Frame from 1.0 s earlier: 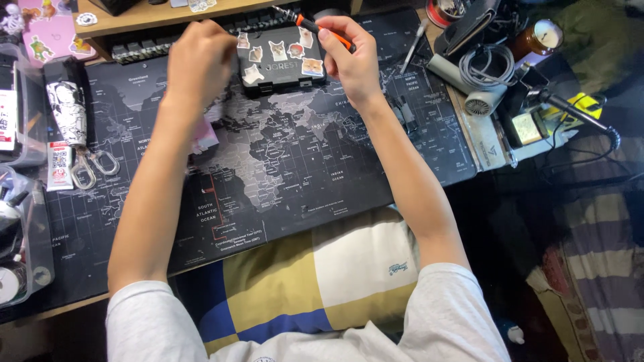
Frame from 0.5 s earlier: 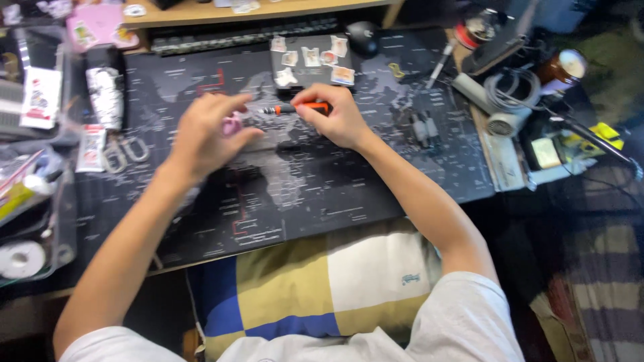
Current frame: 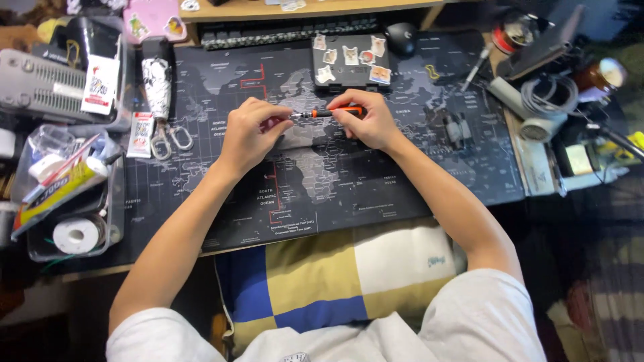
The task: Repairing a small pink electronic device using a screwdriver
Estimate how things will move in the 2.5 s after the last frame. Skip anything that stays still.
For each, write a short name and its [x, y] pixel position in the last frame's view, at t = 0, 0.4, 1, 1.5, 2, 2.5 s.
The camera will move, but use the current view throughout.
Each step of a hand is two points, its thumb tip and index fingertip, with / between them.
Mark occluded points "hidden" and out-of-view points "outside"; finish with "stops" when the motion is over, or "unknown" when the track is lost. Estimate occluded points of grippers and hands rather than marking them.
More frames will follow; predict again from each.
orange and black screwdriver: [330, 112] [333, 113] [370, 96] [351, 132] [349, 140] [344, 122]
left hand: [289, 123]/[290, 114] [287, 119]/[287, 118] [317, 158]/[315, 152] [313, 158]/[315, 153] [318, 158]/[320, 153] [316, 162]/[322, 144]
right hand: [335, 111]/[330, 107] [335, 113]/[332, 106] [366, 97]/[363, 88] [350, 132]/[373, 97] [342, 144]/[361, 117] [343, 142]/[364, 109]

